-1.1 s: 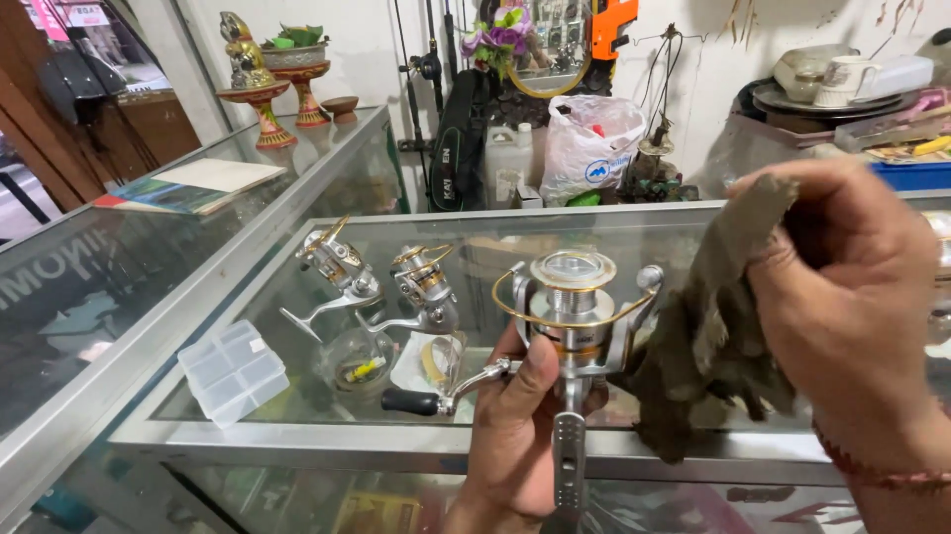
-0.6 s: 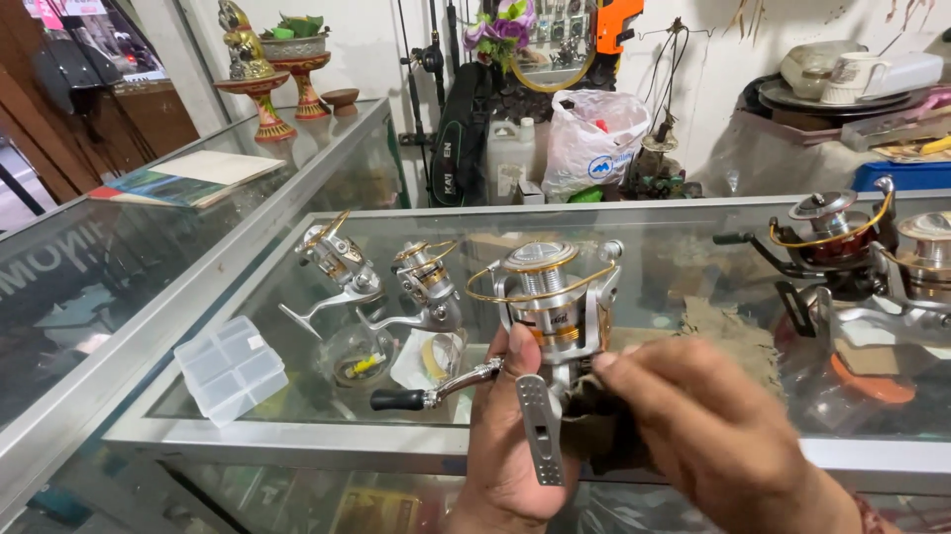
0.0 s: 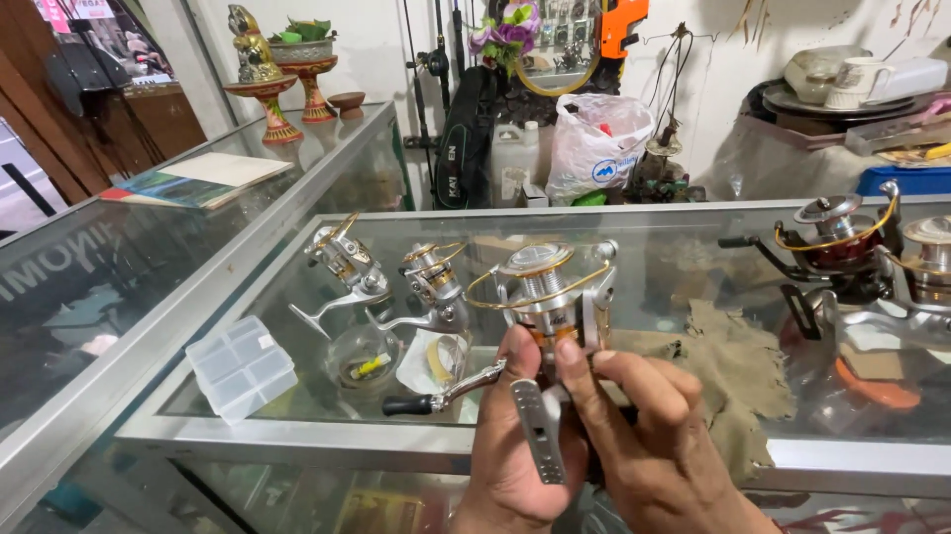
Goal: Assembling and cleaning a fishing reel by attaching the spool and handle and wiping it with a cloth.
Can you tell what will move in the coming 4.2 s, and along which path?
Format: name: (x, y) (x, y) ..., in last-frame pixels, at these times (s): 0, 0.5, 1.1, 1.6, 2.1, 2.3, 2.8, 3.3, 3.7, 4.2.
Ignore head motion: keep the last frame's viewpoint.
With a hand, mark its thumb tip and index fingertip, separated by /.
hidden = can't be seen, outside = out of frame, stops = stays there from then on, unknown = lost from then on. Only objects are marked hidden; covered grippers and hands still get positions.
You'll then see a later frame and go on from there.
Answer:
silver and gold spinning reel with black knob: (547, 314) (537, 307) (570, 311) (589, 276) (559, 253) (568, 266) (544, 252) (541, 249) (551, 255) (552, 257)
ragged olive wiping cloth: (612, 415) (562, 421) (598, 417) (671, 403) (655, 398) (648, 427) (672, 415) (690, 367) stops
left hand: (526, 338)/(561, 324) (505, 333)/(617, 319) (561, 346)/(549, 312) (599, 305)/(582, 255) (590, 261)/(577, 250) (596, 285)/(578, 279) (575, 275)/(552, 223) (577, 270)/(552, 216) (583, 282)/(563, 227) (584, 284)/(567, 229)
right hand: (583, 408)/(572, 352) (564, 428)/(567, 382) (607, 417)/(625, 359) (675, 318)/(661, 295) (704, 395)/(690, 352) (600, 384)/(586, 357) (670, 395)/(642, 329) (713, 286)/(713, 211) (750, 299)/(761, 257) (791, 282)/(800, 254)

